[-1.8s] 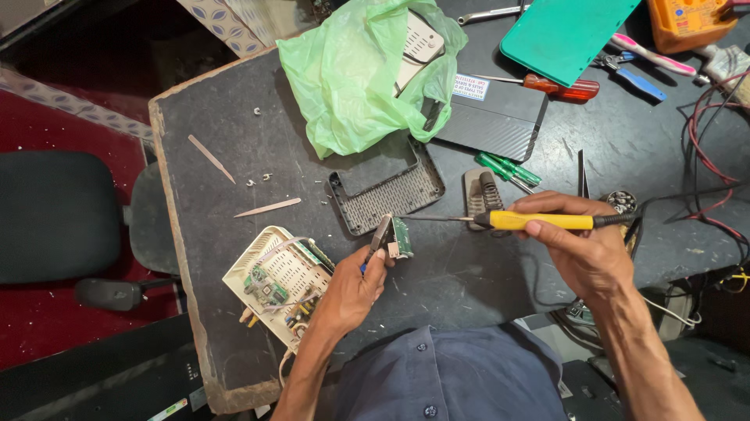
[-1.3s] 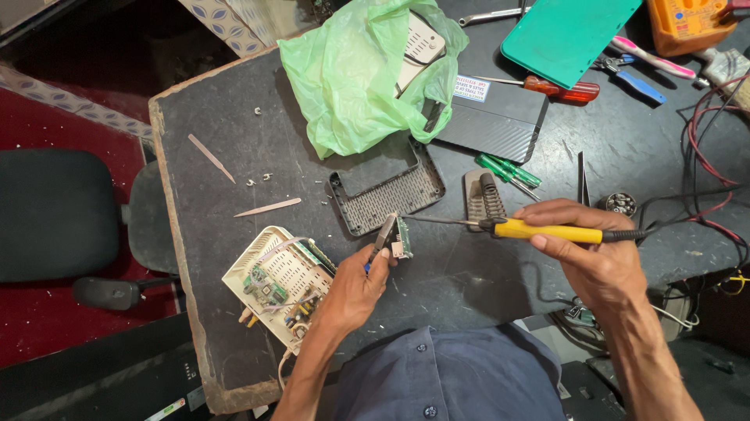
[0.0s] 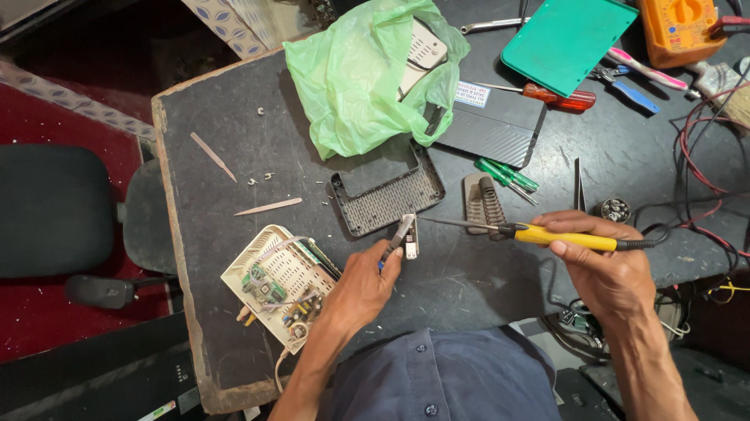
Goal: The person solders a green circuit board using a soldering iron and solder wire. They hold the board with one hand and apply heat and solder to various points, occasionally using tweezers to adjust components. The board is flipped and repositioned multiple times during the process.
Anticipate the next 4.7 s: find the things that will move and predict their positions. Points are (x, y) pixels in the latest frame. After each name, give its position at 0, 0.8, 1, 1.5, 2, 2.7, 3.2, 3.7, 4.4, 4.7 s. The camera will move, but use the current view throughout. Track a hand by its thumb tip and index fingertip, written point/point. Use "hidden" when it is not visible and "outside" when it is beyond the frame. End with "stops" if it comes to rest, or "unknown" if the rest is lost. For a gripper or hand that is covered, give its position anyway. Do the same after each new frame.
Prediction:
green circuit board: (410, 236) (415, 252) (414, 253) (419, 256) (418, 256) (423, 255) (426, 253) stops
yellow soldering iron: (538, 235) (545, 258) (536, 261) (527, 263) (527, 261) (536, 263) (550, 257) (554, 258) (565, 260) (565, 261)
blue and black handled pliers: (391, 246) (388, 261) (386, 261) (384, 265) (383, 266) (388, 267) (400, 260) (402, 260) (408, 263) (409, 262)
left hand: (399, 250)/(395, 253) (397, 266)/(401, 277) (389, 266)/(402, 276) (393, 271)/(401, 283) (391, 272)/(400, 281) (396, 274)/(389, 283) (405, 267)/(401, 267) (408, 269)/(404, 264) (416, 272)/(413, 257) (413, 270)/(411, 253)
right hand: (558, 248)/(552, 230) (569, 275)/(565, 256) (558, 277)/(554, 258) (544, 278)/(539, 260) (545, 276)/(541, 258) (556, 277)/(552, 260) (573, 275)/(572, 256) (579, 274)/(577, 260) (591, 276)/(589, 262) (592, 276)/(590, 262)

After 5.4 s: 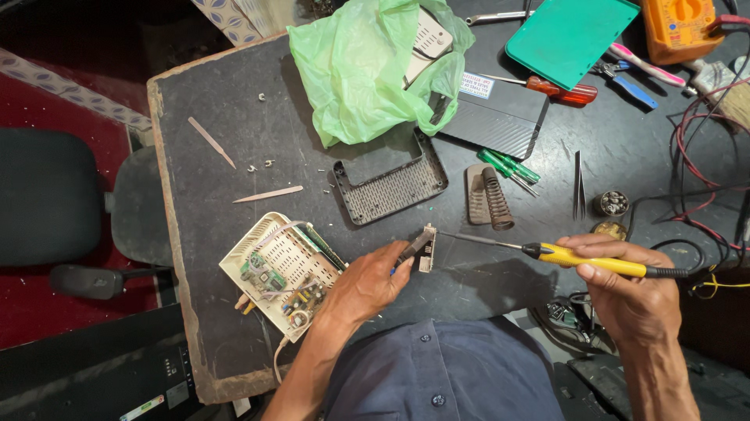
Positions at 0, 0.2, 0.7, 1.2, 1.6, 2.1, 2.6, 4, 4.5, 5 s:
green circuit board: (428, 249) (427, 250) (428, 248) (428, 241) (442, 235) (439, 231) (445, 252) (418, 216) (389, 230) (382, 222)
yellow soldering iron: (560, 255) (560, 255) (563, 256) (558, 252) (556, 256) (566, 257) (621, 270) (640, 232) (674, 233) (655, 263)
blue and black handled pliers: (407, 254) (406, 254) (406, 252) (400, 245) (398, 266) (386, 252) hidden (351, 301) hidden hidden
left hand: (410, 263)/(405, 242) (409, 262)/(404, 238) (408, 263)/(402, 250) (408, 251)/(402, 248) (413, 275)/(404, 268) (382, 267)/(375, 248) (421, 282)/(435, 238) (407, 214)/(379, 170) (390, 245)/(340, 174) (388, 234)/(330, 163)
right hand: (584, 272)/(584, 259) (585, 272)/(584, 259) (588, 272)/(586, 260) (579, 269)/(579, 256) (577, 276)/(577, 261) (586, 277)/(587, 267) (651, 289)/(644, 275) (699, 224)/(684, 212) outside/(727, 242) outside/(710, 261)

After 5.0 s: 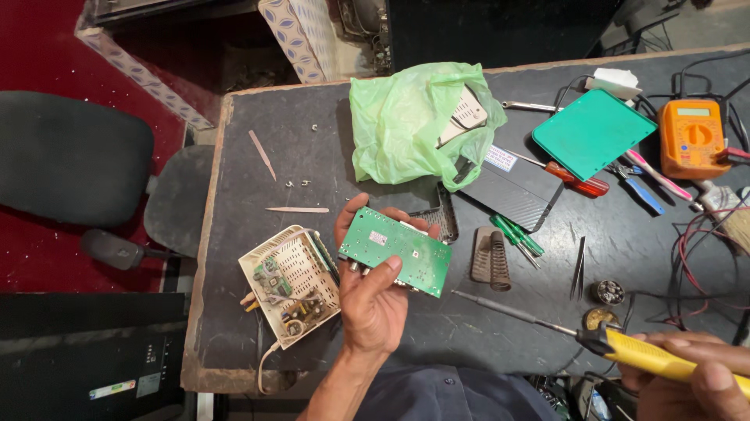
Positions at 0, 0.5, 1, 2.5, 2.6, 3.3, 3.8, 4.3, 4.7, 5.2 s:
green circuit board: (395, 251) (398, 249) (403, 247) (410, 267) (412, 267) (421, 268) (431, 261) (429, 261) (431, 259) (435, 257)
yellow soldering iron: (630, 351) (632, 361) (642, 362) (669, 371) (655, 366) (625, 352) (621, 379) (614, 379) (612, 373) (615, 381)
round tin of yellow flux: (601, 322) (601, 322) (601, 322) (597, 314) (583, 308) (551, 296) stops
left hand: (399, 261)/(365, 193) (404, 259)/(367, 193) (411, 256)/(370, 189) (405, 254)/(391, 216) (409, 254)/(395, 217) (378, 243)/(419, 219) (387, 236)/(431, 215) (377, 232)/(429, 213) (383, 238)/(427, 209) (404, 246)/(433, 209)
right hand: (719, 367)/(680, 361) (723, 385)/(681, 373) (734, 386)/(688, 372) (673, 358)/(676, 363) (663, 355)/(666, 356) (627, 345)/(628, 345) (680, 403)/(659, 393) (672, 395)/(649, 382) (667, 394)/(642, 374) (661, 404)/(651, 392)

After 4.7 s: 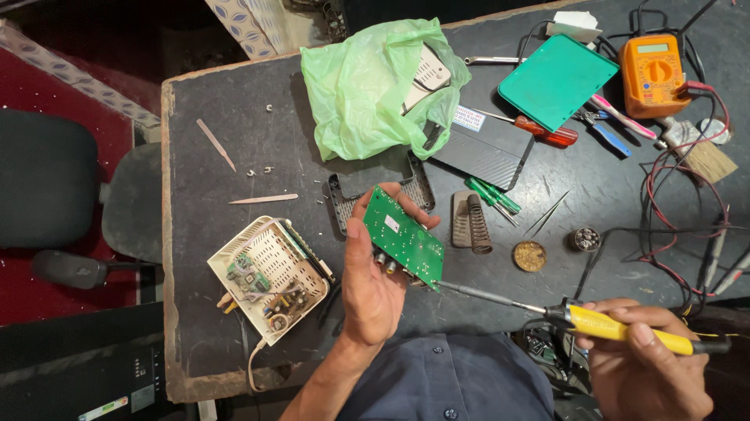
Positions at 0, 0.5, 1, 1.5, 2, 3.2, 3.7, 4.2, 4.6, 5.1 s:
green circuit board: (403, 239) (407, 236) (409, 235) (412, 243) (404, 260) (412, 272) (413, 271) (415, 272) (415, 270) (415, 266)
yellow soldering iron: (595, 324) (599, 332) (601, 346) (542, 309) (513, 301) stops
left hand: (347, 225)/(393, 187) (368, 231)/(399, 186) (376, 231)/(405, 188) (398, 243)/(402, 211) (425, 287)/(395, 232) (412, 282)/(411, 251) (410, 283)/(413, 251) (408, 283)/(413, 251) (409, 282)/(415, 248) (412, 279)/(411, 237)
right hand: (648, 337)/(623, 321) (643, 348)/(633, 338) (638, 364)/(633, 358) (553, 320)/(549, 307) (511, 308)/(507, 297) (516, 307)/(513, 299) stops

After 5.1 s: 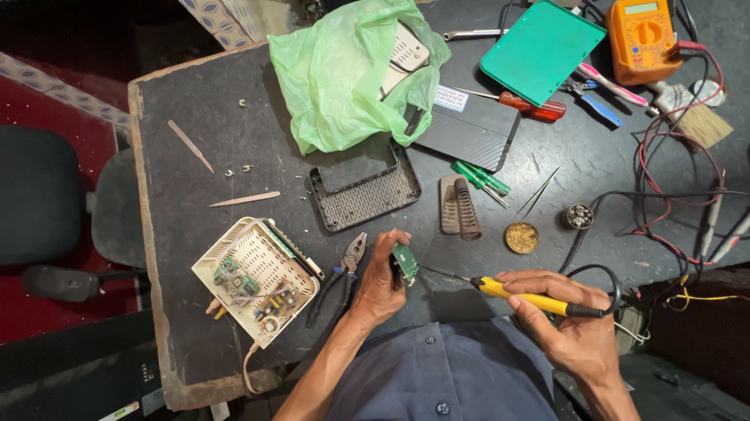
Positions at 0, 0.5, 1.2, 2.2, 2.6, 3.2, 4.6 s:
green circuit board: (404, 262) (405, 263) (406, 245) (362, 250) (338, 265) (272, 264) (277, 273)
yellow soldering iron: (510, 294) (510, 296) (534, 312) (504, 313) (483, 278) (499, 270) (499, 270)
left hand: (404, 274)/(397, 234) (403, 274)/(402, 233) (416, 263)/(395, 212) (370, 255)/(328, 228) (348, 271)/(308, 246) (278, 271)/(245, 261) (285, 282)/(268, 258)
right hand: (511, 298)/(508, 290) (512, 300)/(509, 291) (532, 308)/(530, 299) (519, 306)/(527, 297) (491, 283)/(517, 260) (395, 280)/(400, 277) (404, 261)/(407, 231)

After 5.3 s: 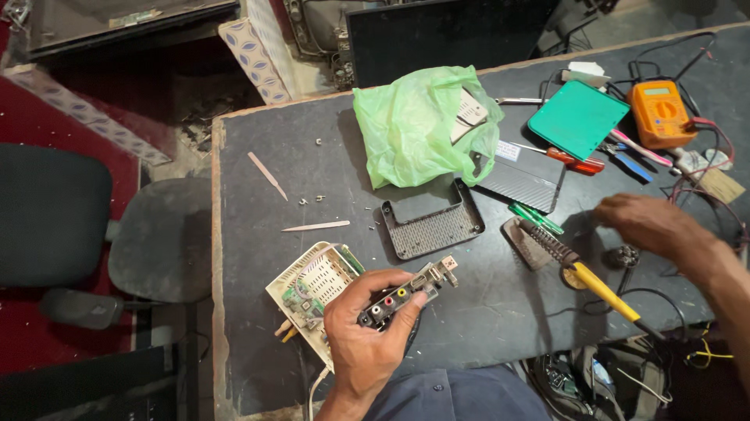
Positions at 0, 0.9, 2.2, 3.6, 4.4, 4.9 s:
green circuit board: (408, 294) (415, 302) (417, 309) (424, 311) (441, 314) (444, 301)
black metal tweezers: hidden (503, 299) (474, 290) (476, 296) (483, 295) (517, 296)
left hand: (420, 295)/(406, 276) (416, 299)/(409, 272) (409, 303)/(408, 279) (419, 309)/(416, 282) (448, 319)/(440, 291) (435, 313)/(439, 287)
right hand: (614, 222)/(599, 216) (506, 310)/(508, 292) (487, 307)/(485, 281) (489, 318)/(489, 292) (491, 302)/(489, 292) (497, 310)/(497, 289)

